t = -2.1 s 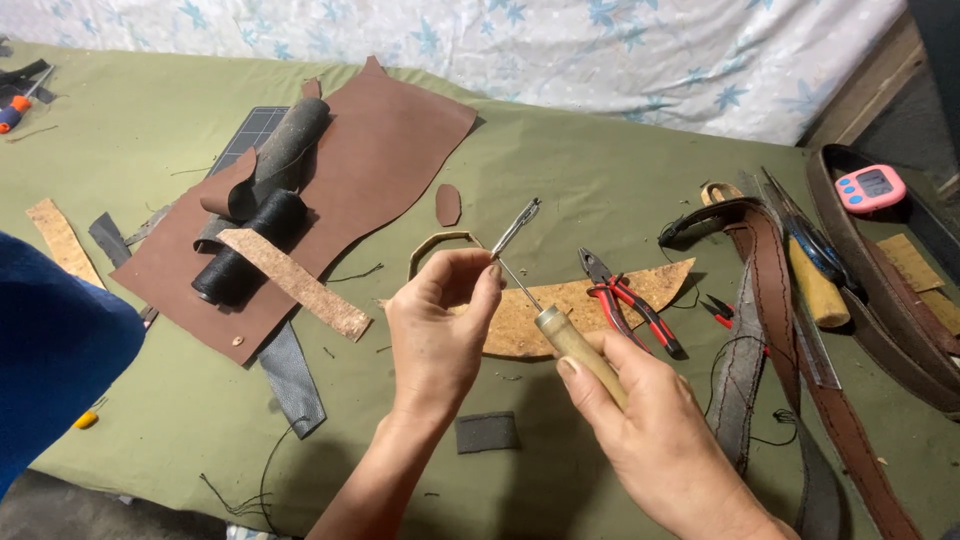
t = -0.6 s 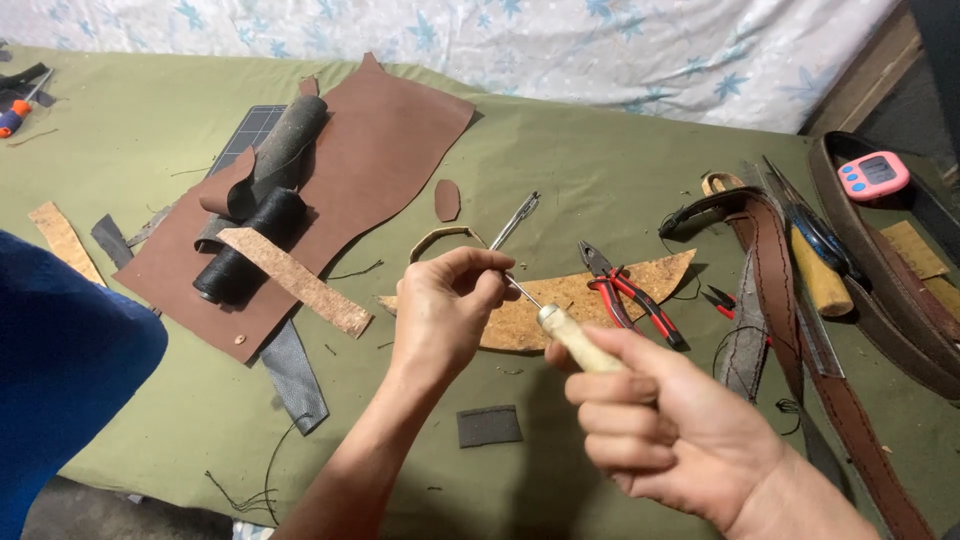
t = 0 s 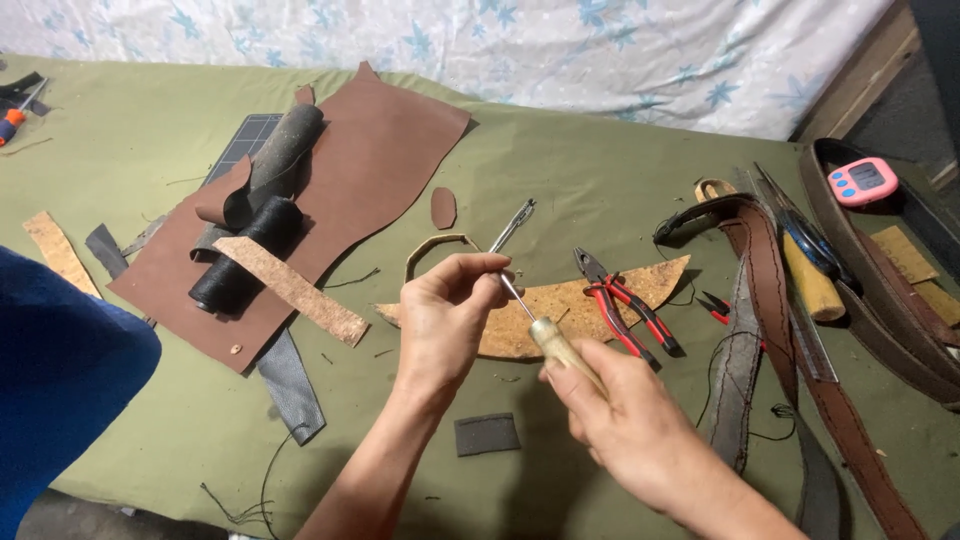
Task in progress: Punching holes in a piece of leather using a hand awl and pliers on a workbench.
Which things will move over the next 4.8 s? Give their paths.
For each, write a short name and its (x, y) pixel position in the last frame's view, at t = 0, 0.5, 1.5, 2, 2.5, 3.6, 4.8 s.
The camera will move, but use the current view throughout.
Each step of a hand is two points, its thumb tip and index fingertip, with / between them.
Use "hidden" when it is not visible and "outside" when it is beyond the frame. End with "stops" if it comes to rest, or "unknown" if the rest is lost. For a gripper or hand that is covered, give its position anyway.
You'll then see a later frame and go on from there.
wooden-handled awl: (552, 342) (553, 326) (546, 352) (554, 357) (553, 357) (551, 359) (550, 373)
tiny leather piece: (502, 274) (499, 264) hidden hidden hidden hidden (511, 318)
left hand: (493, 280)/(511, 266) (502, 273)/(502, 260) (492, 298)/(505, 295) (500, 309)/(511, 304) (497, 312)/(515, 305) (503, 309)/(517, 305) (501, 311)/(514, 317)
right hand: (554, 365)/(548, 390) (572, 334)/(539, 365) (557, 363)/(542, 373) (547, 368)/(559, 373) (571, 352)/(535, 370) (564, 351)/(535, 368) (557, 358)/(529, 383)

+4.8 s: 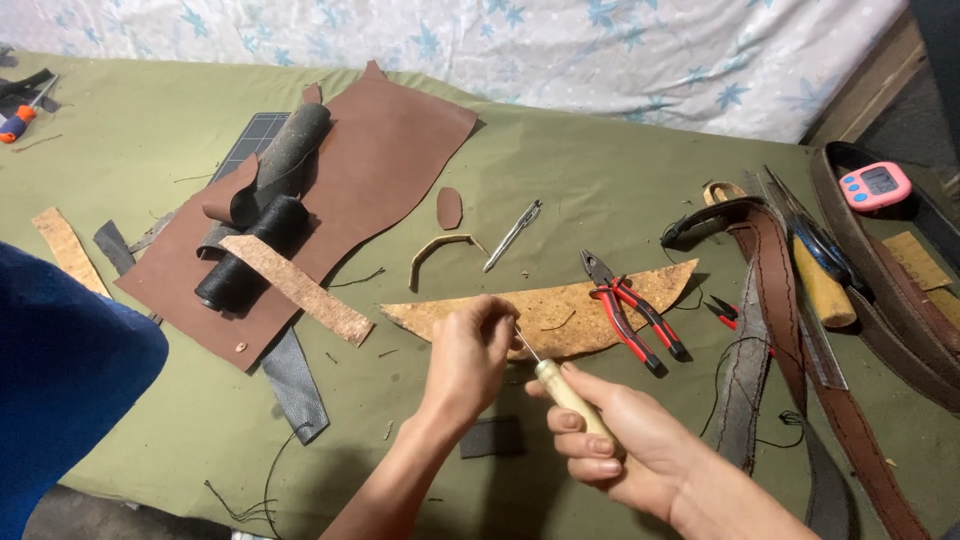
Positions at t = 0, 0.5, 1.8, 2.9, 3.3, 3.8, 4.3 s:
wooden-handled awl: (554, 381) (552, 370) (557, 362) (561, 350) (560, 351) (561, 360) (572, 335)
tiny leather piece: (514, 324) hidden hidden (521, 295) (522, 301) (532, 302) (531, 277)
left hand: (505, 317)/(518, 324) (512, 313)/(524, 312) (506, 308)/(525, 307) (513, 301)/(533, 297) (511, 307)/(532, 297) (524, 300)/(540, 298) (522, 280)/(543, 272)
right hand: (561, 366)/(532, 390) (554, 365)/(542, 398) (559, 360)/(538, 373) (572, 353)/(547, 355) (566, 353)/(544, 351) (568, 351)/(564, 381) (580, 324)/(550, 348)

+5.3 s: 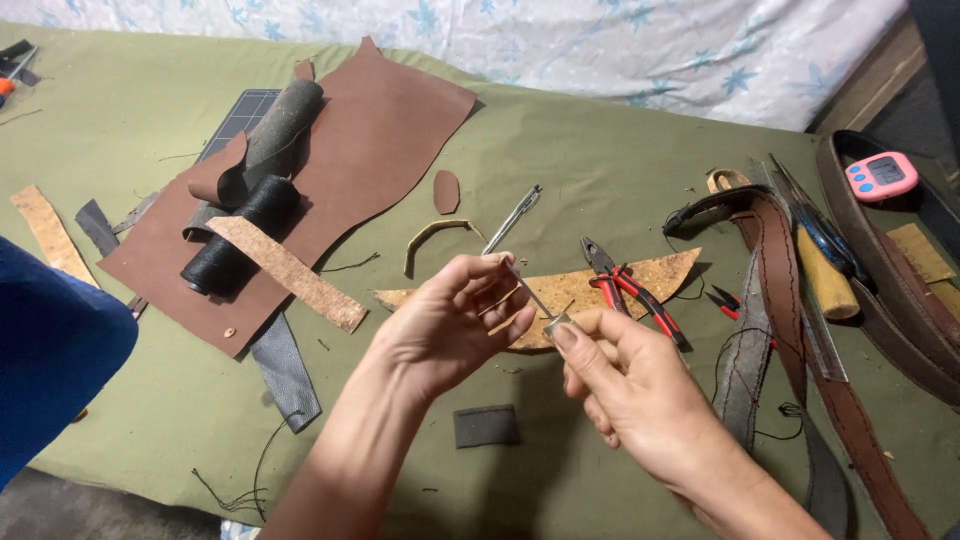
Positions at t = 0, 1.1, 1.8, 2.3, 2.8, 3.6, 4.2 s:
wooden-handled awl: (558, 327) (603, 315) (609, 306) (580, 337) (571, 336) (579, 346) (567, 300)
tiny leather piece: (502, 258) (504, 249) (521, 253) hidden hidden hidden hidden
left hand: (499, 262)/(503, 263) (507, 251)/(497, 259) (527, 259)/(520, 247) (514, 285)/(521, 282) (508, 281)/(524, 283) (515, 301)/(544, 296) (500, 247)/(525, 233)
right hand: (561, 333)/(559, 353) (624, 291)/(576, 348) (602, 317)/(608, 311) (577, 338)/(593, 372) (567, 341)/(588, 382) (592, 333)/(561, 371) (599, 301)/(559, 318)

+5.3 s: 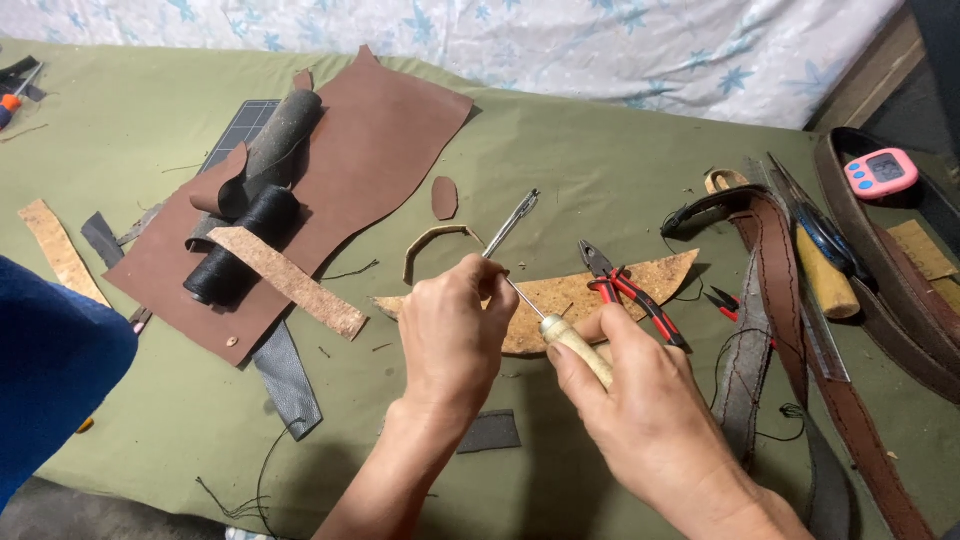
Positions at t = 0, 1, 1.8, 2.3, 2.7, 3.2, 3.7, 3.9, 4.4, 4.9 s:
wooden-handled awl: (562, 336) (555, 339) (564, 345) (556, 336) (549, 342) (552, 349) (555, 350) (555, 348) (565, 362) (558, 372)
left hand: (494, 283)/(499, 284) (504, 293)/(513, 295) (524, 303)/(520, 290) (503, 299)/(507, 296) (493, 278)/(501, 279) (500, 290)/(502, 296) (493, 293)/(487, 305) (492, 294)/(490, 307) (510, 318)/(515, 315) (506, 315)/(500, 319)
right hand: (558, 352)/(579, 362) (553, 343)/(571, 380) (572, 337)/(544, 362) (565, 346)/(547, 344) (568, 337)/(539, 371) (552, 342)/(546, 382) (549, 372)/(577, 372) (548, 373)/(580, 370) (578, 352)/(557, 389) (551, 388)/(580, 407)

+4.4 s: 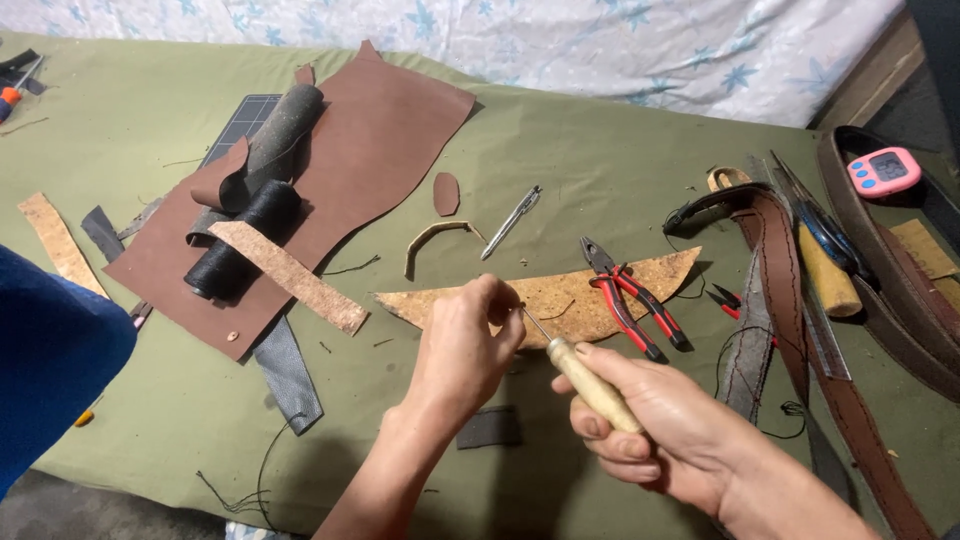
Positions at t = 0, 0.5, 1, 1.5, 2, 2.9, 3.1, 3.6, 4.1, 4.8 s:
wooden-handled awl: (566, 359) (558, 369) (565, 357) (571, 342) (573, 372) (608, 350) (590, 363) (606, 398) (612, 359) (611, 350)
left hand: (510, 315)/(515, 312) (507, 312)/(500, 316) (509, 301)/(500, 302) (510, 296)/(505, 299) (534, 305)/(526, 310) (518, 316)/(511, 332) (512, 321)/(503, 334) (534, 333)/(528, 345) (543, 310)/(521, 331) (534, 301)/(523, 319)
right hand: (578, 349)/(558, 385) (552, 384)/(581, 404) (582, 351)/(555, 385) (596, 348)/(572, 364) (575, 349)/(543, 379) (598, 377)/(591, 347) (588, 374)/(574, 375) (612, 382)/(577, 414) (606, 381)/(608, 350) (611, 375)/(614, 341)

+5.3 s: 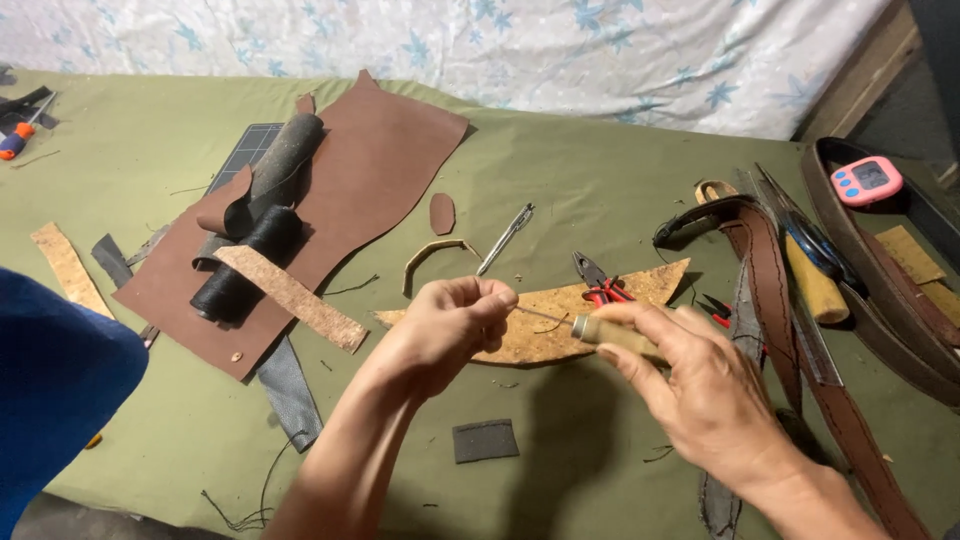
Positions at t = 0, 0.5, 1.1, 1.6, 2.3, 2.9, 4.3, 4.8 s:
wooden-handled awl: (595, 330) (675, 342) (559, 331) (558, 338) (558, 338) (562, 340) (570, 343) (574, 338)
tiny leather piece: hidden hidden (485, 274) (494, 284) (495, 282) (504, 294) (516, 277) (515, 268)
left hand: (514, 293)/(508, 310) (415, 279)/(389, 287) (478, 285)/(481, 274) (488, 291)/(488, 279) (494, 291)/(494, 280) (498, 295)/(505, 288) (512, 277)/(523, 273) (516, 276)/(508, 238)
right hand: (606, 356)/(599, 318) (689, 348)/(670, 353) (577, 336)/(553, 355) (572, 341)/(556, 368) (575, 338)/(566, 372) (572, 348)/(573, 380) (591, 339)/(556, 368) (581, 355)/(570, 356)

